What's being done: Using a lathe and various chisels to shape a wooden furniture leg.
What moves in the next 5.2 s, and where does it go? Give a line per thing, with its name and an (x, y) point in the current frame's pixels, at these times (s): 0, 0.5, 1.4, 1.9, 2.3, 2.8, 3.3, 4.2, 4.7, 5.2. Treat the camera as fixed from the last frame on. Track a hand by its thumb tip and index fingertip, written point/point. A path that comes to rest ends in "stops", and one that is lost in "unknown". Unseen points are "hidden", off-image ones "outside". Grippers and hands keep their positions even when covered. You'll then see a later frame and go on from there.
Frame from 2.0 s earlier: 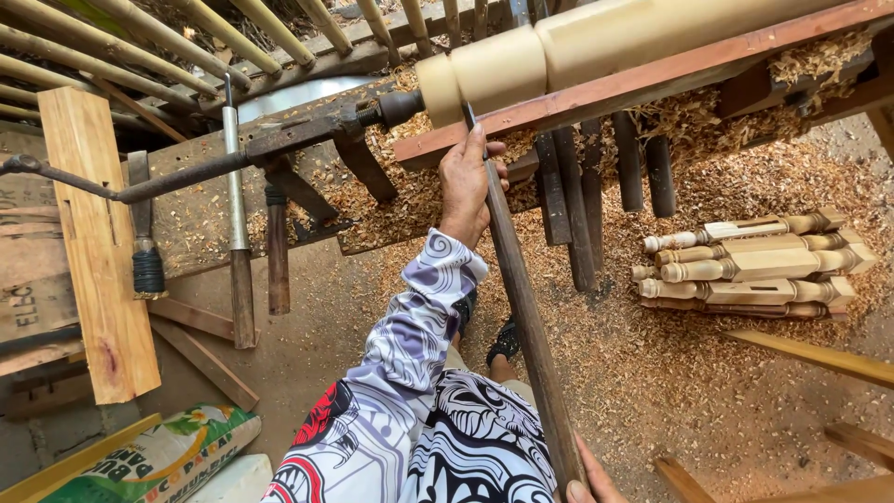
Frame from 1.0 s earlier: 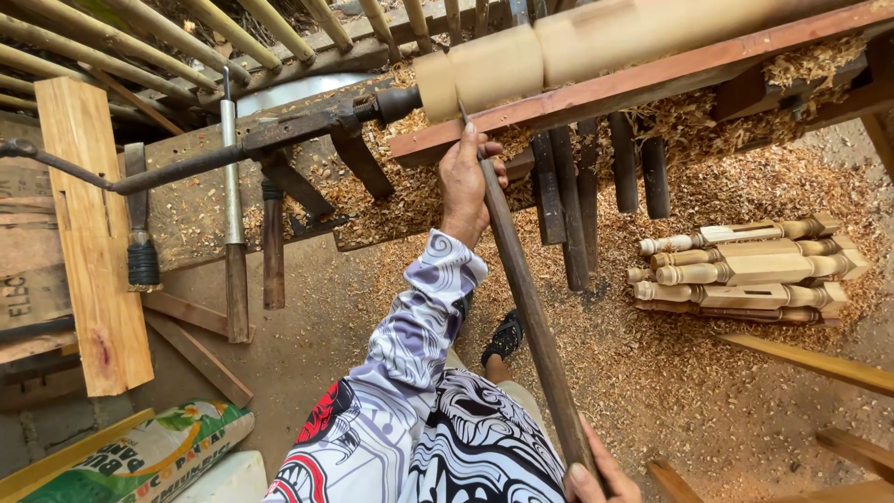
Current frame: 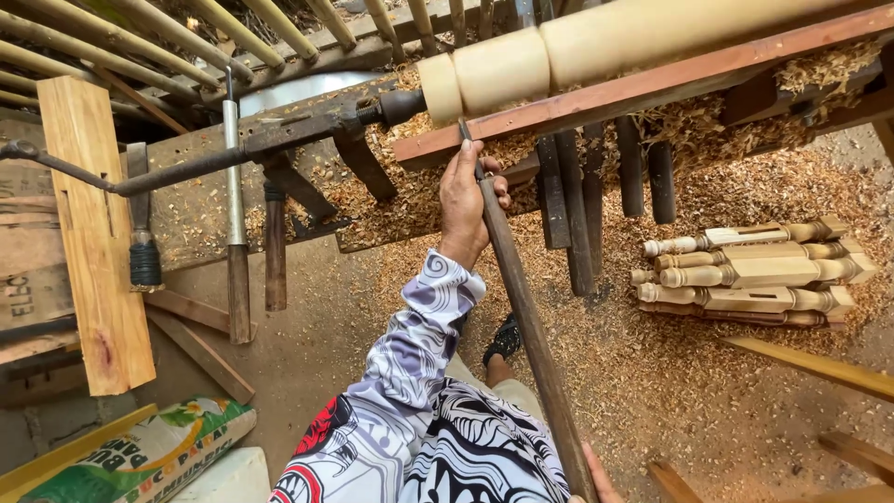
narrow chisel with long brown handle: (525, 314) (523, 314) (520, 315) (519, 313) (518, 312) (519, 315) (536, 312) (512, 342) (381, 280) (188, 189)
left hand: (463, 145)/(483, 141) (465, 141)/(485, 145) (464, 140)/(485, 150) (468, 136)/(488, 148) (468, 135)/(488, 148) (470, 133)/(491, 149) (502, 167)/(527, 178) (425, 333)/(419, 316) (384, 360)/(390, 347) (240, 254)/(210, 242)
right hand: (569, 493)/(582, 443) (565, 493)/(578, 447) (562, 493)/(578, 448) (556, 493)/(575, 450) (553, 491)/(571, 447) (549, 490)/(569, 448) (541, 467)/(568, 424) (542, 442)/(555, 433) unknown

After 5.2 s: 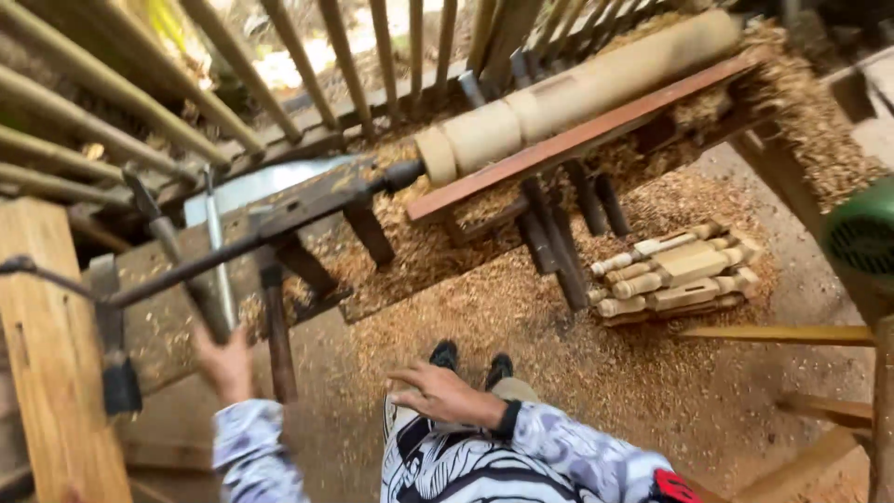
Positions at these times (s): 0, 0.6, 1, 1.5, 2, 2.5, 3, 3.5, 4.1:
narrow chisel with long brown handle: (186, 272) (195, 286) (222, 305) stops
gouge with long dark handle: (553, 238) (553, 238) (540, 215) (575, 333) (564, 328) (559, 320) (557, 312) stops
left hand: (246, 325)/(212, 321) (225, 335)/(193, 322) (375, 319)/(366, 308) (521, 257)/(521, 259) (548, 183)/(572, 197) (547, 168)/(570, 186) stops
right hand: (398, 401)/(395, 372) (569, 344)/(576, 333) (533, 255)/(556, 218) (615, 436)/(618, 425) (595, 436)/(590, 426) (590, 422)/(584, 424) (589, 417)/(583, 415) (586, 416)/(581, 418) (584, 416)/(581, 423)

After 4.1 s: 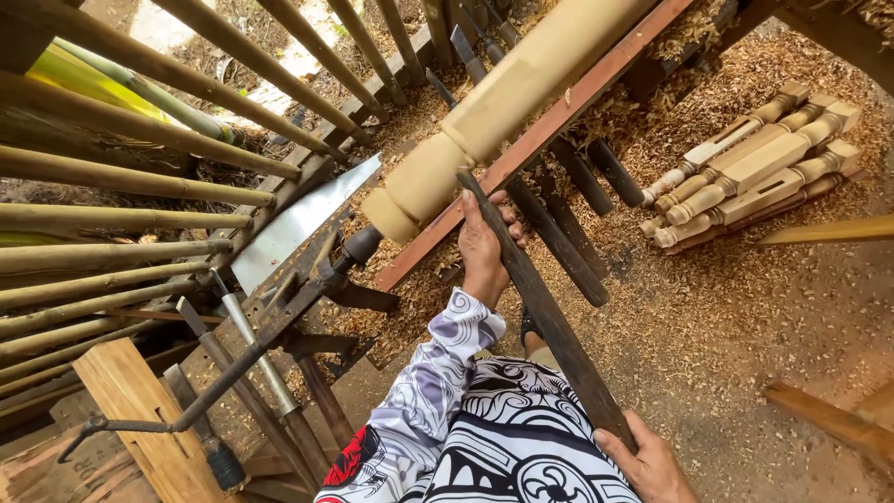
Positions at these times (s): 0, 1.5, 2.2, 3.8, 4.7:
gouge with long dark handle: (548, 313) (534, 305) (551, 327) (545, 316) (675, 235)
metal lathe tailstock crank: (179, 426) (179, 426) (179, 426) (179, 426) (204, 425)
left hand: (464, 192)/(504, 194) (469, 187)/(510, 193) (460, 209)/(497, 207) (440, 222)/(480, 216) (156, 343)/(109, 345)

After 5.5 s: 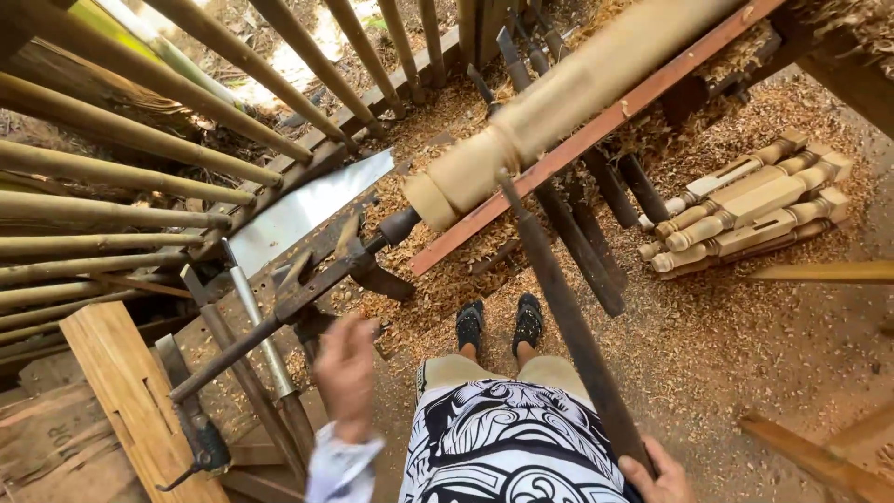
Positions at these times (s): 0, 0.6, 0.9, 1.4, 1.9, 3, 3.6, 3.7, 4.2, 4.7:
gouge with long dark handle: (576, 328) (567, 338) (566, 335) (566, 330) (568, 328) (562, 328) (560, 338) (559, 338) (559, 331) (559, 342)
left hand: (365, 327)/(364, 318) (500, 212)/(534, 210) (500, 209)/(536, 210) (500, 203)/(539, 210) (500, 202)/(538, 210) (497, 201)/(537, 213) (493, 212)/(533, 219) (493, 211)/(533, 218) (494, 203)/(535, 217) (490, 214)/(529, 219)
right hand: (622, 457)/(626, 436) (608, 460)/(613, 449) (608, 462)/(611, 444) (606, 459)/(612, 440) (607, 456)/(611, 439) (597, 452)/(605, 444) (599, 461)/(608, 447) (599, 460)/(607, 446) (595, 453)/(602, 442) (601, 466)/(609, 451)

